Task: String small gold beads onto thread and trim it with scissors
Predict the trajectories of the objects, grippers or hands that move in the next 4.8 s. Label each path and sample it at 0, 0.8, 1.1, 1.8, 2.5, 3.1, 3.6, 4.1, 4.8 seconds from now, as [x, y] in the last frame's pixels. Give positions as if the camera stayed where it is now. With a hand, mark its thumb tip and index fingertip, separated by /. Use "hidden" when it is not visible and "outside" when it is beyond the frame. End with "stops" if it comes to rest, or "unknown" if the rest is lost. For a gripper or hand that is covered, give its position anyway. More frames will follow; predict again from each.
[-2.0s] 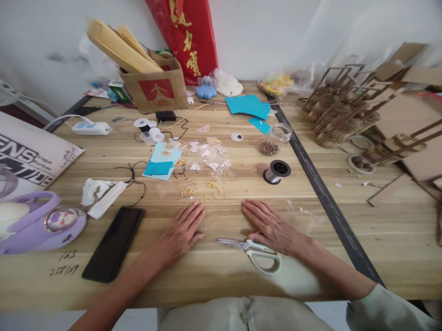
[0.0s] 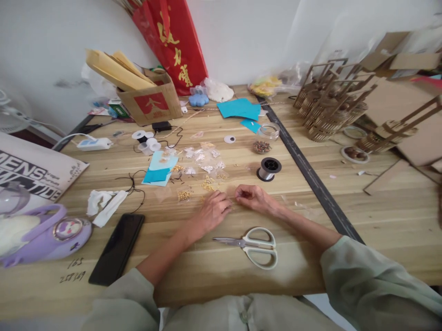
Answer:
thin clear beading thread: [232, 198] [237, 199] [235, 200] [233, 201] [232, 199] [228, 204] [219, 208] [198, 235] [201, 230]
left hand: [232, 209]/[232, 210] [235, 208]/[234, 211] [232, 204]/[234, 206] [233, 204]/[233, 203] [226, 203]/[227, 203] [221, 208]/[221, 211] [216, 209]/[216, 213] [205, 215]/[206, 216] [201, 217]/[202, 220]
right hand: [239, 200]/[238, 201] [240, 200]/[239, 201] [239, 202]/[239, 201] [236, 203]/[237, 203] [241, 203]/[239, 206] [239, 205]/[237, 208] [237, 198]/[236, 201] [232, 195]/[230, 195] [228, 212]/[227, 213]

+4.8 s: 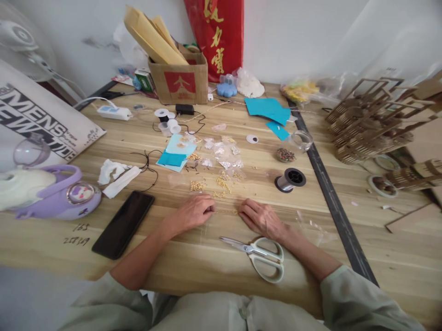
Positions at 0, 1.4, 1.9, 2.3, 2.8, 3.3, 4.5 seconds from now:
small gold beaded piece: [236, 212] [228, 202] [214, 206] [214, 205] [215, 208] [217, 206] [226, 210]
left hand: [211, 211]/[211, 215] [210, 212]/[211, 214] [210, 208]/[212, 209] [209, 205]/[216, 201] [216, 209]/[215, 212] [214, 207]/[213, 209] [235, 184]/[238, 187]
right hand: [241, 214]/[239, 214] [232, 210]/[229, 206] [214, 212]/[216, 211] [217, 209]/[217, 211] [217, 209]/[217, 210] [218, 208]/[218, 209] [231, 211]/[230, 214]

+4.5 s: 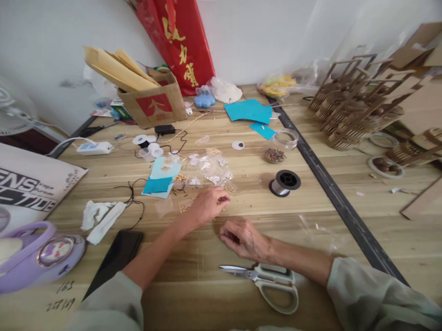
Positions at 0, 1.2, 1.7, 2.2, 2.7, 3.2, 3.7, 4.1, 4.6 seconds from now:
thin clear beading thread: [203, 253] [204, 251] [201, 259] [201, 261] [201, 255] [201, 255] [200, 257] [200, 264] [200, 265]
small gold beaded piece: [220, 234] [223, 223] [223, 229] stops
left hand: [226, 202]/[230, 204] [221, 209]/[222, 210] [224, 231]/[223, 229] [218, 231]/[217, 232] [213, 230]/[212, 232] [214, 232]/[213, 232] [216, 231]/[217, 229] [219, 232]/[223, 229] [218, 230]/[219, 233]
right hand: [224, 236]/[224, 241] [225, 226]/[227, 229] [223, 228]/[225, 231] [222, 233]/[222, 231] [221, 231]/[222, 232] [223, 228]/[223, 228] [223, 229]/[223, 229] stops

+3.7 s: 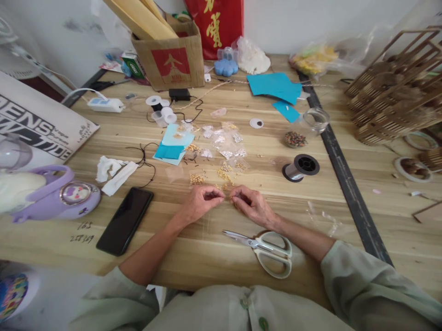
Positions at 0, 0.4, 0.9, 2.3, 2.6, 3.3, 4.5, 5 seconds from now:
thin clear beading thread: [207, 220] [207, 226] [207, 226] [209, 211] stops
left hand: [224, 200]/[225, 199] [227, 202]/[231, 200] [226, 200]/[227, 203] [213, 196]/[211, 199] [213, 196]/[211, 199] [214, 199]/[212, 201] stops

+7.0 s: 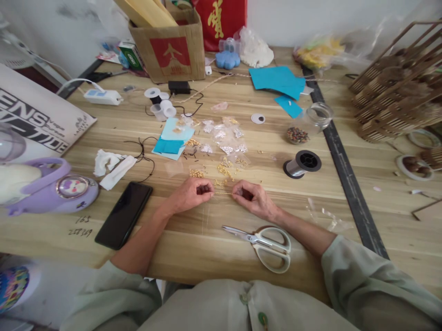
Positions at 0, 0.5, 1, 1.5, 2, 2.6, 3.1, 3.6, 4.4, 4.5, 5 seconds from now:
thin clear beading thread: [209, 208] [209, 207] [209, 207] [209, 207] [209, 207] [208, 217] stops
left hand: [213, 194]/[211, 197] [213, 195]/[212, 198] [213, 195]/[211, 197] [213, 194]/[211, 197] [211, 192]/[208, 194] [232, 195]/[228, 197] [231, 195]/[229, 200] [232, 199]/[229, 199] [232, 200]/[225, 194] stops
right hand: [233, 196]/[235, 197] [234, 196]/[235, 199] [234, 196]/[236, 199] [234, 196]/[235, 199] [234, 196]/[235, 199] [232, 199]/[232, 201] [232, 199]/[231, 199] [232, 198]/[232, 199] [231, 203]/[227, 197] stops

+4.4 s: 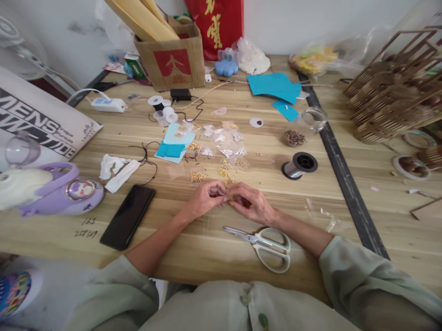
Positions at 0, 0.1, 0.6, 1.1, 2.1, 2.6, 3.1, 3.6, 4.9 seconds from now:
left hand: [232, 201]/[225, 195] [232, 201]/[225, 196] [232, 200]/[225, 194] [231, 203]/[226, 195] [227, 199]/[227, 196] [228, 199]/[227, 201] [230, 199]/[225, 203] [232, 200]/[227, 205] [233, 202]/[228, 205]

